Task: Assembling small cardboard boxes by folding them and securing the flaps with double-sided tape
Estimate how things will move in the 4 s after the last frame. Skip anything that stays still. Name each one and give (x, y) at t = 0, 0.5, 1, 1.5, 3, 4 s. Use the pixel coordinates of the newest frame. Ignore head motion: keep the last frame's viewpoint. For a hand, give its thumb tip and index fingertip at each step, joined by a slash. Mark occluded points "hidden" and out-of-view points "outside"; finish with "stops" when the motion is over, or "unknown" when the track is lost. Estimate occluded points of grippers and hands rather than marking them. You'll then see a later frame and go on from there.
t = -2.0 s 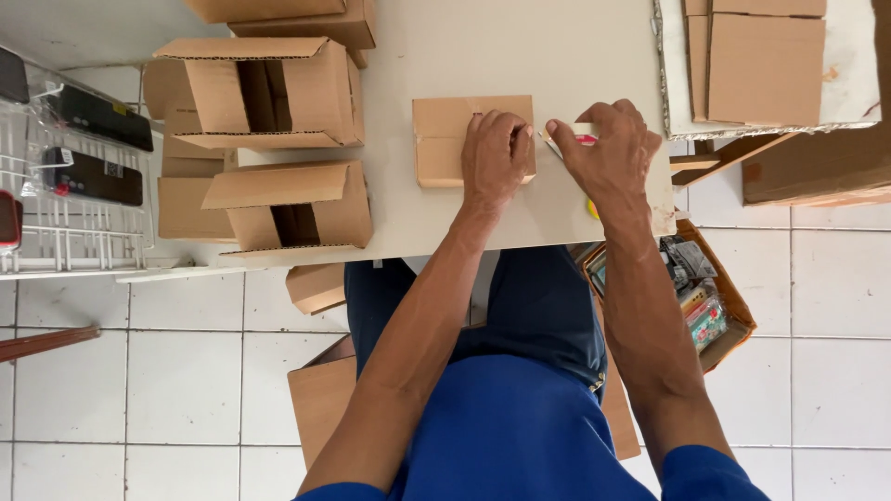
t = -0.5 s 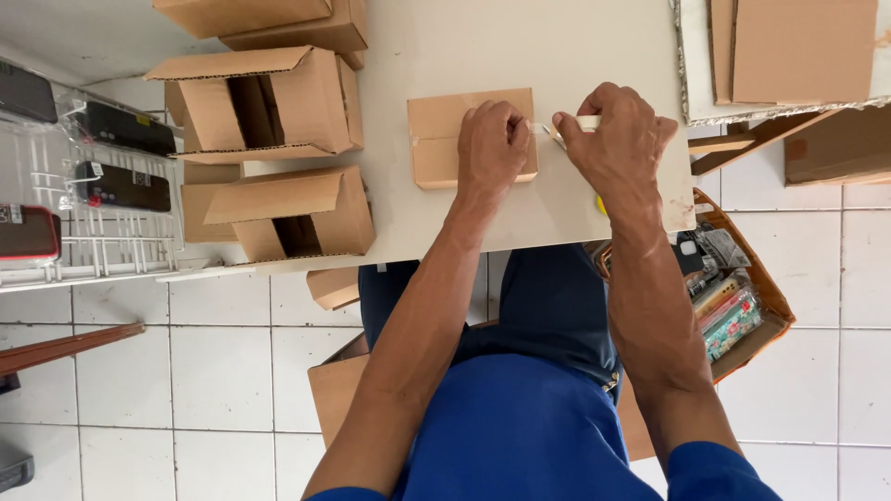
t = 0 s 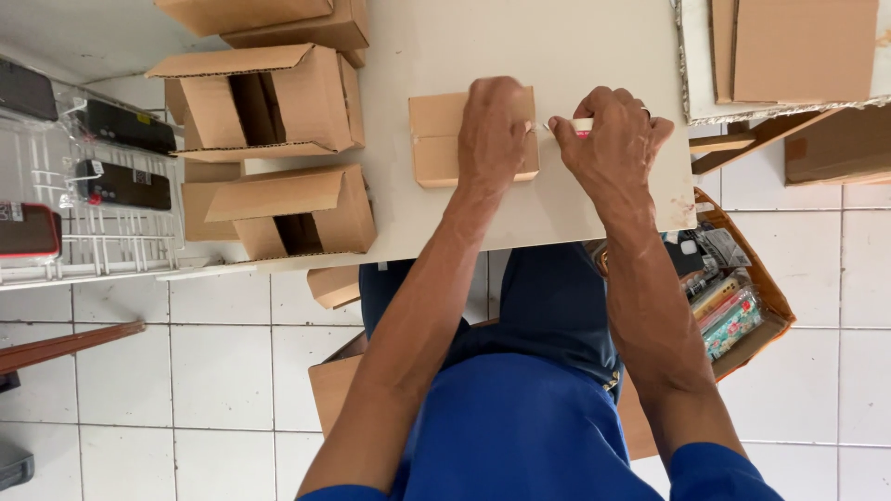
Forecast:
small cardboard box: (466, 136) (480, 175) (492, 214) (496, 225) (499, 232) (499, 234)
roll of tape: (585, 128) (586, 120) (551, 114) hidden (503, 142) (503, 142)
yellow-handled scissors: (590, 183) (590, 183) (590, 183) (590, 183) (597, 172) (610, 171)
left hand: (514, 125)/(522, 102) (523, 135)/(532, 135) (511, 157)/(524, 163) (516, 172)/(536, 154) (520, 199)/(535, 162) (519, 199)/(530, 164)
right hand: (555, 125)/(580, 125) (555, 126)/(571, 118) (538, 132)/(542, 124) (535, 139)/(537, 131) (613, 179)/(609, 167) (637, 186)/(633, 155)

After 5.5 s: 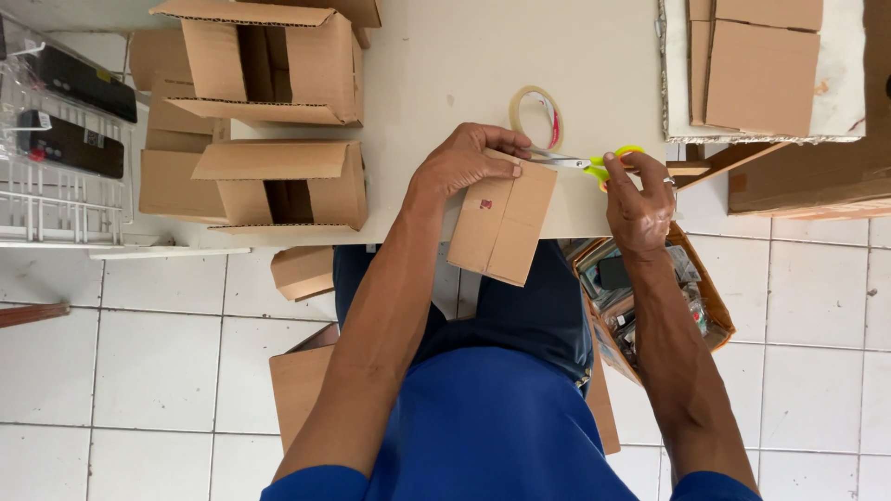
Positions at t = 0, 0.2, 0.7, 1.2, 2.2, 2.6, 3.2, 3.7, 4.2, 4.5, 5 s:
small cardboard box: (501, 220) (501, 219) (502, 220) (501, 220) (501, 222) (500, 219) (497, 230) (498, 223) (527, 223) (532, 220) (532, 217)
roll of tape: (536, 120) (536, 120) (536, 120) (536, 120) (536, 120) (536, 120) (536, 120) (536, 120) (536, 120) (521, 94) (526, 80)
yellow-handled scissors: (590, 164) (586, 161) (580, 160) (578, 160) (591, 143) stops
left hand: (523, 180)/(531, 146) (523, 180)/(531, 145) (524, 184)/(532, 146) (523, 183)/(532, 146) (520, 181)/(531, 137) (519, 183)/(530, 134) (519, 187)/(529, 137) (521, 170)/(525, 135) (522, 155)/(519, 134) (519, 148)/(513, 130) (500, 134)/(505, 141)
right hand: (611, 170)/(606, 153) (608, 167)/(605, 150) (601, 166)/(595, 149) (599, 164)/(593, 149) (596, 150)/(592, 146) (523, 142)/(520, 154) (517, 156)/(517, 174) (559, 196)/(574, 173) (543, 140)/(533, 117) (535, 129)/(532, 121) (609, 139)/(616, 137)

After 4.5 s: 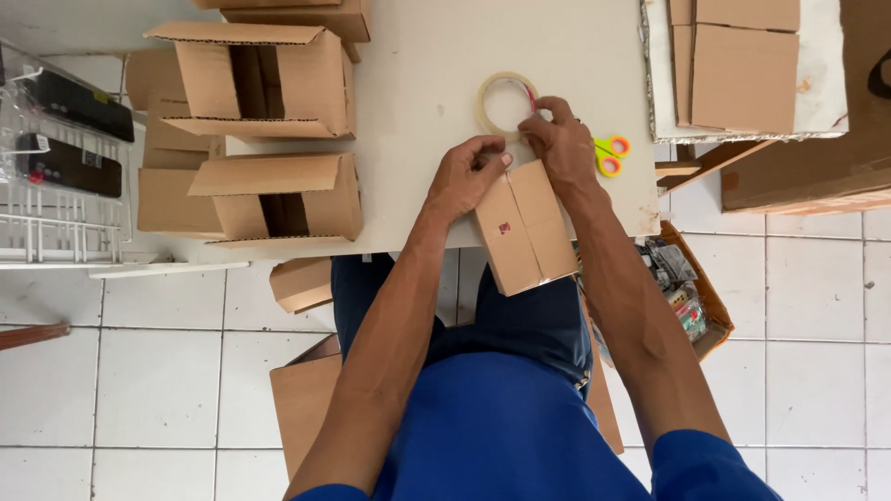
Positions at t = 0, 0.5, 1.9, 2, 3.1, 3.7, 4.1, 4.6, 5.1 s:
small cardboard box: (525, 227) (524, 223) (506, 188) (506, 187) (508, 193) (476, 235) (464, 229) (485, 185) (535, 193)
left hand: (510, 157)/(503, 140) (490, 144)/(495, 151) (460, 198)/(436, 168) (461, 197)/(439, 170) (452, 202)/(436, 181) (400, 267)/(391, 229) (328, 323)/(330, 267) (327, 341)/(322, 323) (387, 350)/(367, 332)
right hand: (525, 138)/(522, 130) (597, 145)/(604, 143) (545, 220)/(581, 195) (585, 194)/(596, 173) (541, 227)/(576, 176) (541, 257)/(543, 208) (523, 259)/(521, 209) (545, 226)/(542, 186) (576, 233)/(579, 211)

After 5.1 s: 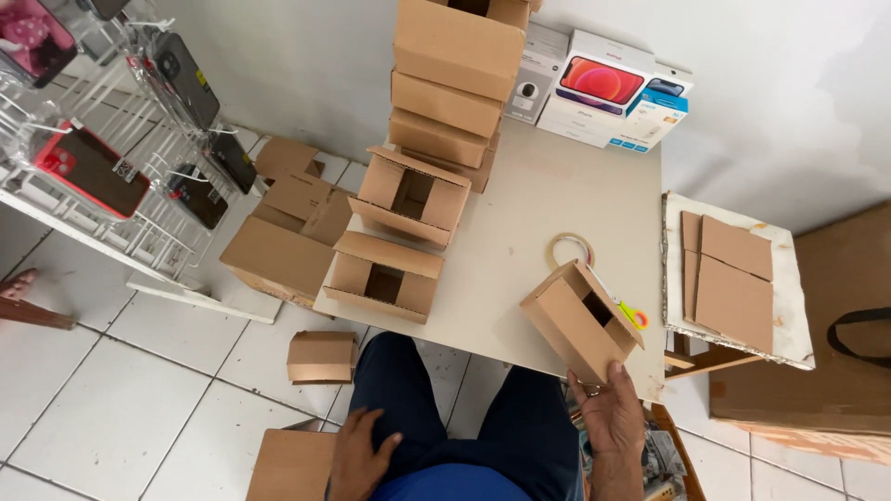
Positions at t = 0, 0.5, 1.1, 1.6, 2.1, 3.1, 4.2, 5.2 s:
small cardboard box: (582, 323) (574, 325) (565, 318) (569, 289) (570, 200) (532, 161) (530, 148) (530, 148)
yellow-handled scissors: (628, 313) (628, 313) (628, 313) (628, 313) (628, 313) (628, 313) (628, 313) (590, 330)
left hand: (397, 435)/(382, 411) (428, 425)/(419, 407) (427, 423)/(419, 407) (423, 421)/(417, 403) (421, 418)/(415, 402) (425, 402)/(420, 391) (429, 412)/(427, 400) (430, 410)/(425, 395)
right hand: (613, 362)/(613, 349) (609, 364)/(609, 351) (601, 358)/(595, 344) (605, 327)/(598, 316) (593, 219)/(598, 221) (573, 166)/(567, 174) (582, 320)/(592, 297) (580, 321)/(584, 318)

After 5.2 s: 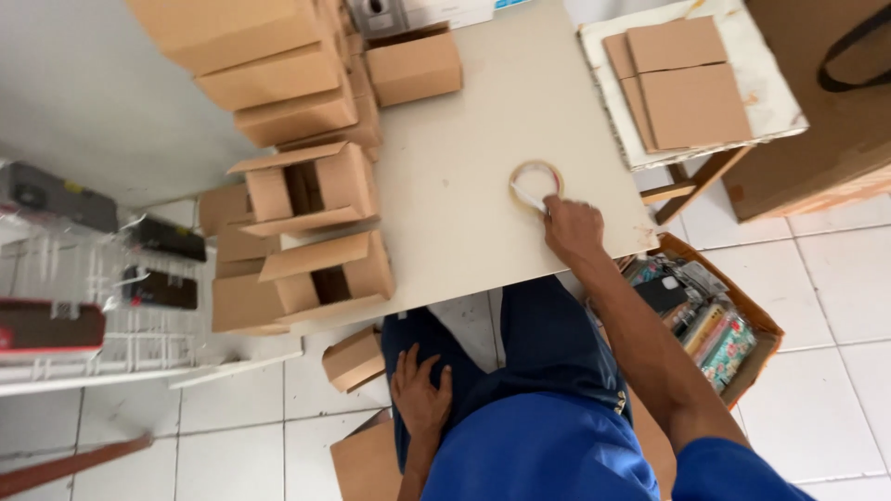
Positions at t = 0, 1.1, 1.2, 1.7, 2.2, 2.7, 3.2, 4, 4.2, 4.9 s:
yellow-handled scissors: (557, 218) (602, 208) (614, 214) stops
flattened cardboard box: (688, 84) (688, 84) (688, 84) (686, 83) (717, 53) (544, 113) (479, 185) (479, 186) (479, 186) (477, 194)
flat notched cardboard piece: (628, 92) (628, 92) (628, 92) (628, 92) (628, 92) (628, 92) (628, 92) (671, 92) (707, 59) (677, 81)
left hand: (448, 366)/(441, 355) (508, 235)/(495, 225) (507, 235)/(495, 223) (508, 234)/(497, 223) (510, 233)/(499, 223) (493, 228)/(463, 207) (500, 230)/(476, 216) (499, 231)/(479, 218) (496, 231)/(477, 216) (490, 230)/(473, 219)
right hand: (547, 213)/(551, 209) (596, 197)/(605, 188) (626, 171)/(635, 159) (681, 109)/(749, 101) (772, 40)/(786, 42) (622, 142)/(621, 138) (543, 211)/(538, 192) (701, 112)/(726, 100) (739, 73)/(746, 56) (569, 189)/(570, 167)

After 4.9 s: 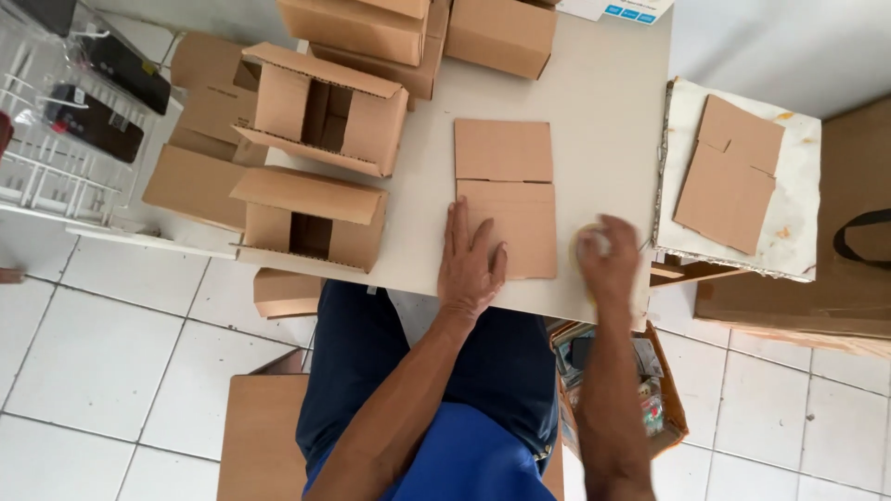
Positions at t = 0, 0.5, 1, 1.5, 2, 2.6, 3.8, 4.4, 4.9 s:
flattened cardboard box: (504, 198) (505, 188) (488, 230) (505, 276) (521, 320) (523, 357) (482, 304) (479, 348) (498, 341)
left hand: (501, 242)/(489, 222) (488, 233)/(469, 208) (434, 204)/(456, 195) (447, 227)/(464, 215) (456, 322)/(467, 306) (473, 419)/(467, 382) (396, 347)/(424, 314) (407, 357)/(421, 341) (402, 346)/(443, 328)
right hand: (591, 233)/(604, 214) (526, 238)/(551, 207) (514, 326)/(509, 317) (558, 361)/(567, 336) (573, 350)/(574, 320) (624, 374)/(583, 341) (549, 405)/(541, 387) (585, 467)/(543, 379) (588, 377)/(569, 351)

